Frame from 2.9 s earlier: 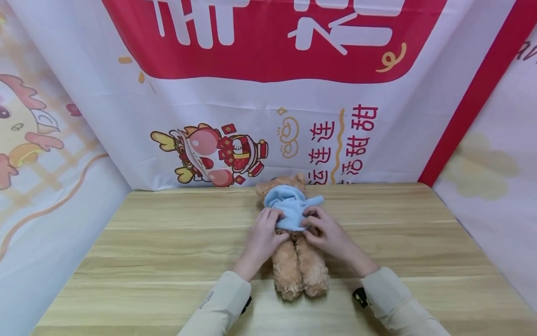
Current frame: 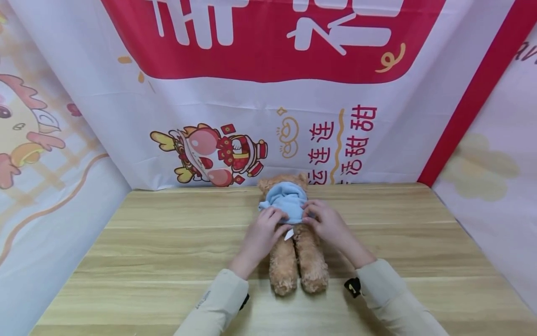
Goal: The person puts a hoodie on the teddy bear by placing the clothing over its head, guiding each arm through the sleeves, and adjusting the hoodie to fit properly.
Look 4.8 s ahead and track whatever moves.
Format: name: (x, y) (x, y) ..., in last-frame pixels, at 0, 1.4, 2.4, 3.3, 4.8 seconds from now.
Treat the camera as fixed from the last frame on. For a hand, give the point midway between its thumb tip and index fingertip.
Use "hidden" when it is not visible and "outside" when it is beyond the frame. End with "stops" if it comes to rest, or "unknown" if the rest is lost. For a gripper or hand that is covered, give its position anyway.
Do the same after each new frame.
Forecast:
left hand: (286, 223) (289, 222) (285, 220) (271, 217) (284, 219)

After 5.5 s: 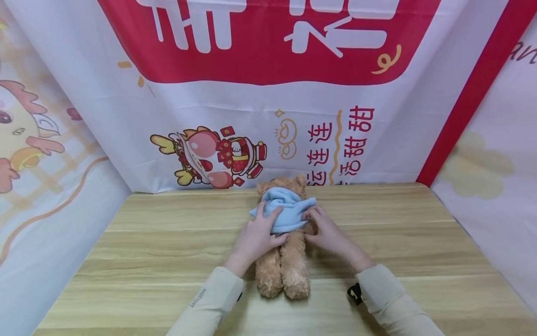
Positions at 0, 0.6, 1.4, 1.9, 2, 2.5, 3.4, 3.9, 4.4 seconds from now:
brown teddy bear: (287, 238) (286, 238) (287, 237) (296, 235) (299, 233) (308, 234) (297, 234) (295, 229) (290, 226)
light blue toy hoodie: (284, 208) (283, 209) (289, 204) (292, 201) (293, 200) (292, 199) (283, 197) (292, 204) (289, 203)
left hand: (281, 219) (274, 218) (282, 211) (285, 211) (285, 211) (286, 218) (279, 203) (274, 213) (265, 215)
right hand: (299, 227) (300, 224) (305, 219) (309, 210) (310, 207) (297, 204) (286, 210) (312, 216) (313, 222)

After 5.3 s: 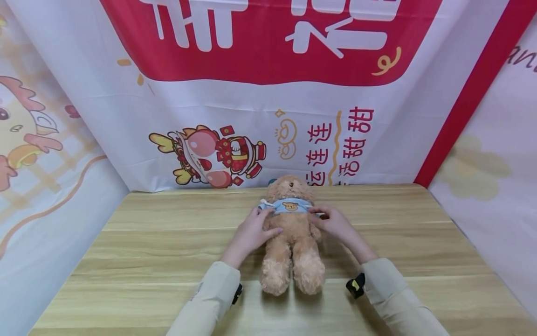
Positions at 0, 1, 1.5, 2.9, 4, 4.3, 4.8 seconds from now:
left hand: (275, 218) (271, 219) (272, 231) (269, 223) (276, 227) stops
right hand: (305, 213) (309, 223) (306, 222) stops

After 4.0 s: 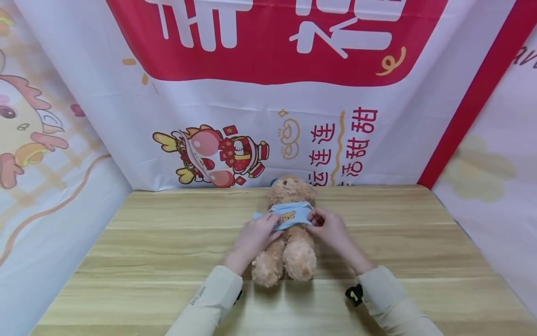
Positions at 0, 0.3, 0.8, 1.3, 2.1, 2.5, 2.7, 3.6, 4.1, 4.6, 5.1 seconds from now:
left hand: (279, 227) (280, 225) (283, 226) (286, 225) (291, 225) (290, 230) stops
right hand: (303, 224) (304, 223) (306, 224) (309, 225) (304, 222) (309, 223) (311, 227) (315, 228) stops

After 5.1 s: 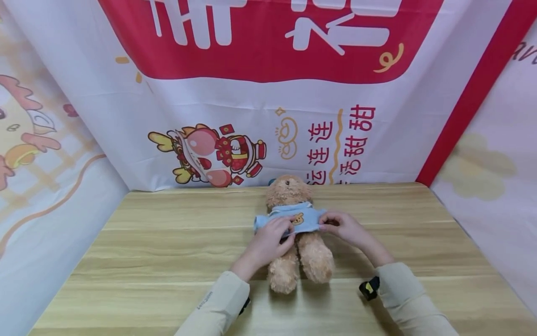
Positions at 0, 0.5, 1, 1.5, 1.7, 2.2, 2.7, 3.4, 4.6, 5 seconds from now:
light blue toy hoodie: (296, 217) (296, 216) (297, 217) (296, 217) (300, 217) (304, 218) (302, 221) (302, 225) stops
left hand: (290, 233) (289, 233) (291, 232) (291, 222) (296, 218) (299, 221) (301, 224) (303, 226) (297, 233) (302, 222)
right hand: (314, 226) (313, 225) (314, 230) (312, 227) (315, 229) (332, 209) (318, 212) (315, 216) (321, 216) (312, 214)

